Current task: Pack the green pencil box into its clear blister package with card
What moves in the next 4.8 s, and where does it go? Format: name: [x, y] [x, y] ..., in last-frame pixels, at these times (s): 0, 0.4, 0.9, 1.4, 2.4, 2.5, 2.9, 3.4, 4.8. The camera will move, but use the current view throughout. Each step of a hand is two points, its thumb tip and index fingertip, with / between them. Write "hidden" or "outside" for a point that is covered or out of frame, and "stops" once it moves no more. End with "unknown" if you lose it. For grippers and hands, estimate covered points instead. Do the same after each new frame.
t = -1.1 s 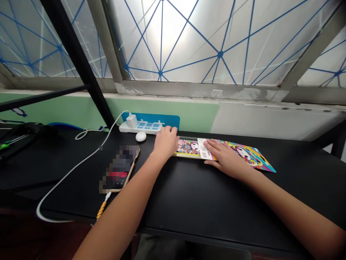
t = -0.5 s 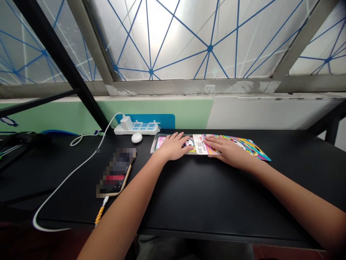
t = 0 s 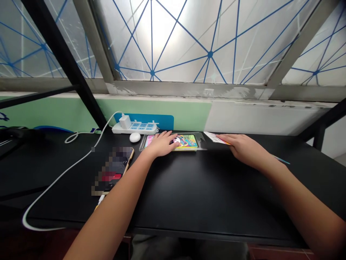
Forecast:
green cartoon pencil box: [173, 142] [176, 142] [182, 144] [183, 144] [186, 145] [187, 144] [185, 142] [189, 176] [191, 173]
colorful printed backing card: [244, 147] [201, 177] [192, 168] [189, 159] stops
clear plastic blister tray: [175, 142] [178, 143] [184, 145] stops
left hand: [180, 143]/[178, 135] [178, 140]/[181, 138] [182, 142]/[187, 140] [175, 137]/[176, 137] [183, 141]/[180, 134] [183, 143]/[178, 131] [171, 144]/[171, 135] [168, 187]/[163, 169] [165, 177]/[158, 168]
right hand: [230, 145]/[215, 138] [171, 198]/[167, 175] [176, 168]/[176, 171] [194, 147]/[194, 138] [197, 150]/[198, 138] [197, 149]/[199, 137] [209, 148]/[208, 138] [213, 186]/[210, 175] [222, 187]/[214, 167]

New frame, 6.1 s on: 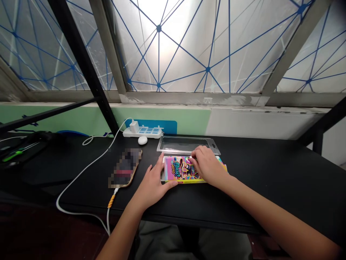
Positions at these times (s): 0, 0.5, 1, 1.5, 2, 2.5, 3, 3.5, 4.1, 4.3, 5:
green cartoon pencil box: [195, 170] [195, 172] [195, 172] [198, 148] [188, 144] [188, 146] [182, 146] [181, 151] [181, 156] [180, 155] [188, 157]
colorful printed backing card: [190, 158] [190, 158] [190, 158] [190, 158] [190, 158] [194, 168] [206, 178] [226, 168] [237, 165] [237, 162] [224, 163]
clear plastic blister tray: [188, 146] [188, 146] [188, 146] [188, 146] [188, 146] [190, 146] [184, 145] [184, 151] [184, 155] [183, 154] [191, 156]
left hand: [174, 178]/[167, 155] [173, 179]/[168, 160] [160, 168]/[164, 158] [176, 152]/[169, 138] [173, 145]/[170, 138] [189, 144]/[189, 138] [184, 146]/[181, 140] [185, 145]/[181, 150] [188, 151]/[182, 151] [188, 151]/[182, 151] [197, 152]/[197, 151]
right hand: [191, 158]/[192, 159] [217, 215]/[211, 185] [225, 173]/[220, 162] [220, 158]/[221, 144] [207, 149]/[206, 143] [188, 176]/[182, 164] [191, 168]/[195, 164] [213, 154]/[220, 158] [223, 153]/[235, 157] [224, 151]/[236, 156] [212, 149]/[219, 156]

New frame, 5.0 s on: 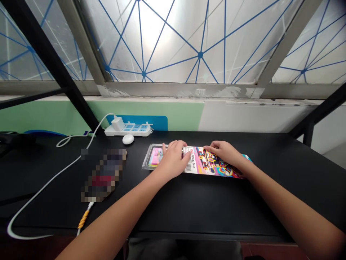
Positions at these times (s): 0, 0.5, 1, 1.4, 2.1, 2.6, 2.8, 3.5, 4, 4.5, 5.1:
green cartoon pencil box: [178, 157] [195, 160] [166, 159] hidden hidden hidden hidden [176, 150] [177, 150] [183, 148] [185, 146]
colorful printed backing card: [218, 162] [233, 161] [206, 160] [198, 157] [195, 157] [188, 156] [187, 153] [181, 160] [181, 160] [184, 144] [188, 142]
clear plastic blister tray: [181, 158] [197, 161] [162, 161] hidden hidden hidden [186, 142] [177, 151] [179, 151] [184, 147] [186, 147]
left hand: [188, 152]/[188, 150] [172, 138]/[173, 141] [151, 129]/[168, 132] [162, 143]/[162, 135] [165, 139]/[165, 137] [151, 127]/[160, 134] [151, 131]/[160, 139] [178, 154]/[170, 140] [179, 159]/[173, 140] [182, 157]/[182, 137] [177, 148]/[178, 140]
right hand: [205, 147]/[212, 154] [219, 152]/[222, 153] [191, 150]/[192, 141] [183, 146]/[185, 141] [207, 143]/[213, 150] [203, 152]/[214, 144] [204, 150]/[218, 146] [195, 161]/[202, 165] [198, 150]/[200, 140] [204, 143]/[207, 135] [207, 150]/[209, 142]

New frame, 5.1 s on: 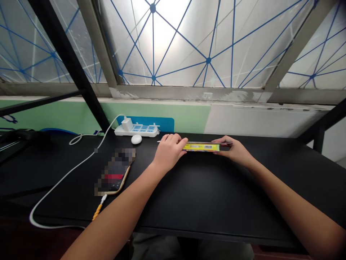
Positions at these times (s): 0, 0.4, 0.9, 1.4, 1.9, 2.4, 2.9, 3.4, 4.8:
green cartoon pencil box: [192, 147] hidden hidden hidden hidden [159, 147] [158, 146] [174, 147] [175, 143]
colorful printed backing card: [195, 143] [189, 149] [186, 148] [192, 148] [199, 147] [207, 147] [212, 146] [211, 146] [219, 164]
clear plastic blister tray: [194, 147] hidden hidden hidden hidden [155, 147] [153, 147] [175, 149] [177, 144]
left hand: [185, 149]/[186, 141] [192, 157]/[190, 152] [160, 140]/[159, 137] [160, 138]/[159, 132] [167, 142]/[166, 134] [184, 146]/[177, 136] [183, 147]/[177, 139] [182, 146]/[176, 139] [177, 144]/[175, 136]
right hand: [215, 152]/[216, 144] [213, 159]/[207, 145] [212, 146]/[213, 141] [216, 146]/[222, 151] [215, 144]/[215, 138] [221, 155]/[199, 147] [216, 153]/[200, 145] [222, 154]/[202, 148] [203, 172]/[187, 163]

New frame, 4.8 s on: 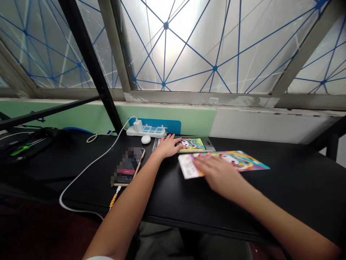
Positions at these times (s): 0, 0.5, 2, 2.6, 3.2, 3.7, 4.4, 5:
green cartoon pencil box: [182, 144] [192, 146] [192, 147] [187, 139] [197, 169] [201, 169] [204, 173] [198, 165]
colorful printed backing card: [223, 163] [199, 167] [201, 163] stops
clear plastic blister tray: [184, 145] [196, 147] [190, 145] stops
left hand: [184, 146]/[181, 138] [193, 148]/[192, 141] [190, 148]/[188, 141] [183, 143]/[179, 135] [183, 179]/[182, 162] [179, 177]/[170, 149] [179, 181]/[167, 153] [172, 169]/[171, 171]
right hand: [208, 172]/[192, 163] [175, 171]/[175, 163] [198, 150]/[198, 143] [203, 144]/[202, 138] [219, 177]/[213, 172] [221, 180]/[214, 162] [231, 158]/[227, 146] [222, 168]/[221, 160]

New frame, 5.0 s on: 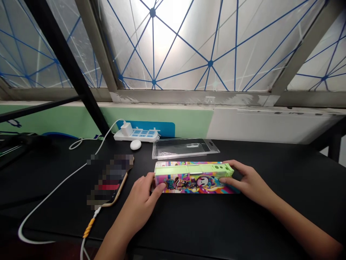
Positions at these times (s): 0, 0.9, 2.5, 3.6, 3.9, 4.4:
green cartoon pencil box: [194, 176] [192, 177] [193, 175] [180, 147] stops
colorful printed backing card: [196, 188] [196, 188] [196, 188] [196, 188] [196, 188] [192, 176]
left hand: [163, 183]/[162, 184] [166, 190]/[154, 159] unknown
right hand: [221, 177]/[220, 167] [188, 166]/[189, 168] [219, 180]/[217, 162] [200, 149]/[199, 141] [199, 153]/[197, 146] [186, 176]/[184, 164]

